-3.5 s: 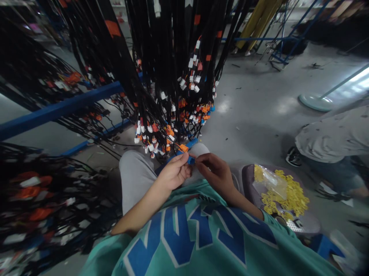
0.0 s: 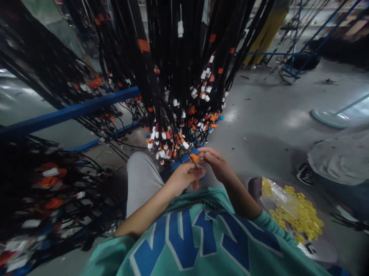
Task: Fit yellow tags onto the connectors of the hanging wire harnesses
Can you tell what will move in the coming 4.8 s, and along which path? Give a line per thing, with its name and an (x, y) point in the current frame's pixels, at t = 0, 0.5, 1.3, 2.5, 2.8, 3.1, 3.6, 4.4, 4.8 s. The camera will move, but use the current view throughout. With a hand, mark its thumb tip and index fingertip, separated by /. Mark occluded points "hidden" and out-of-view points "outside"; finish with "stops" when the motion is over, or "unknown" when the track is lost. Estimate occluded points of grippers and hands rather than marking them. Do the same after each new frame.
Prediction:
black wire harness with blue, orange and white connectors: (170, 132) (169, 130) (166, 129) (173, 127) (174, 126) stops
left hand: (208, 171)/(205, 174) (178, 180)/(178, 177) (168, 131)/(170, 134) (174, 118)/(176, 123) (173, 119)/(177, 120) (170, 122)/(193, 122) (174, 124)/(195, 124) (172, 119)/(193, 118) (173, 119)/(192, 118)
right hand: (204, 153)/(198, 151) (179, 160)/(171, 151) (177, 181)/(168, 171) (200, 141)/(173, 153) (202, 139)/(175, 154) (202, 143)/(186, 152) (205, 147)/(181, 151) (212, 143)/(189, 140) (213, 142)/(187, 141)

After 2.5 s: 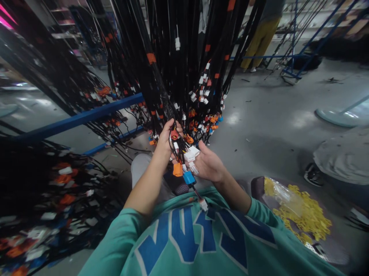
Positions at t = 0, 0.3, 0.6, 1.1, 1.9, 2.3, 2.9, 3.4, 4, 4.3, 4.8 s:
black wire harness with blue, orange and white connectors: (174, 127) (174, 126) (176, 125) (176, 126) (175, 124) (175, 124) (175, 124) (172, 133) (100, 146) outside hidden
left hand: (174, 119)/(176, 123) (173, 120)/(177, 121) (170, 123)/(191, 123) (174, 125)/(193, 124) (173, 120)/(191, 118) (173, 120)/(190, 119) (172, 121)/(187, 123) (178, 135)/(183, 136) (105, 165)/(103, 164) outside unknown
right hand: (198, 139)/(173, 150) (200, 137)/(175, 151) (200, 141)/(186, 149) (203, 146)/(181, 149) (209, 140)/(187, 138) (209, 139)/(186, 139) (210, 141)/(187, 139) (201, 153)/(195, 153) (193, 176)/(192, 177) (194, 178)/(193, 179) unknown

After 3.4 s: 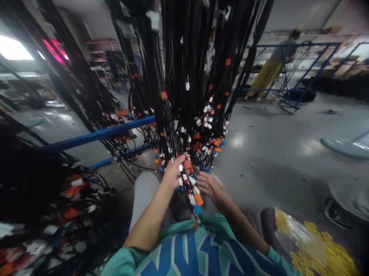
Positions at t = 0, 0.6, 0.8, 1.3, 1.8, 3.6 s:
black wire harness with blue, orange and white connectors: (179, 153) (118, 161) (37, 145) hidden hidden outside
black wire harness with orange and white connectors: hidden (161, 134) (161, 134) (161, 134) (161, 134) (168, 161)
left hand: (185, 156)/(189, 156) (126, 178)/(124, 177) (33, 185)/(31, 188) unknown
right hand: (206, 174)/(200, 174) (197, 199)/(196, 199) (199, 200)/(198, 202) unknown

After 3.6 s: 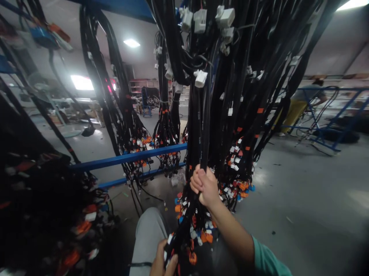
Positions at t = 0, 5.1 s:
black wire harness with orange and white connectors: (192, 207) outside
left hand: (175, 255)/(178, 238) (149, 146)/(150, 144)
right hand: (199, 168)/(197, 174) (198, 252)/(199, 251)

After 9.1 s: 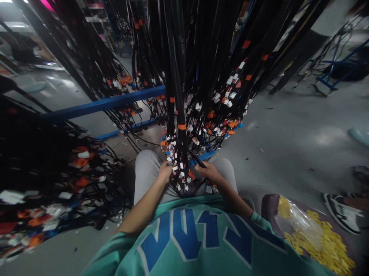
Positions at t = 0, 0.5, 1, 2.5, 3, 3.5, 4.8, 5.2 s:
black wire harness with red and white connectors: (182, 147) (183, 149) (183, 149) (186, 147) (191, 147) (200, 141) (212, 143) (209, 140)
left hand: (177, 165)/(172, 163) (176, 167)/(175, 158) (172, 167)/(168, 160) (196, 165)/(196, 166) (199, 162)/(200, 162) (207, 162)/(208, 161) (206, 158)/(204, 157) (206, 158)/(204, 157)
right hand: (194, 168)/(198, 170) (195, 172)/(197, 174) (195, 172)/(198, 173) (205, 155)/(204, 149) (204, 166)/(202, 160) (212, 170)/(212, 162) unknown

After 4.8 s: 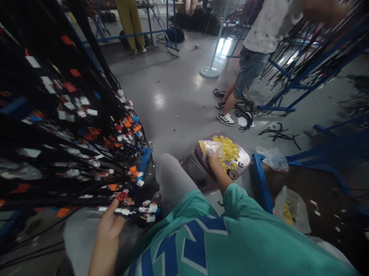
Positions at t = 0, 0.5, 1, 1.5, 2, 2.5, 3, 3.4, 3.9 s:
black wire harness with red and white connectors: (86, 202) (80, 204) (78, 205) (85, 207) (90, 210) (88, 212) (90, 211) (85, 217) (86, 216)
small yellow tag: hidden hidden (198, 163) (178, 172) (149, 211) (140, 214) (137, 216) (131, 220) (129, 217)
left hand: (121, 197)/(121, 195) (120, 198)/(121, 196) (121, 197)/(121, 196) (124, 202)/(124, 201) (126, 211)/(129, 211) (127, 211)/(130, 211) (129, 210)/(130, 212) (129, 211)/(132, 210) (132, 208)/(134, 208)

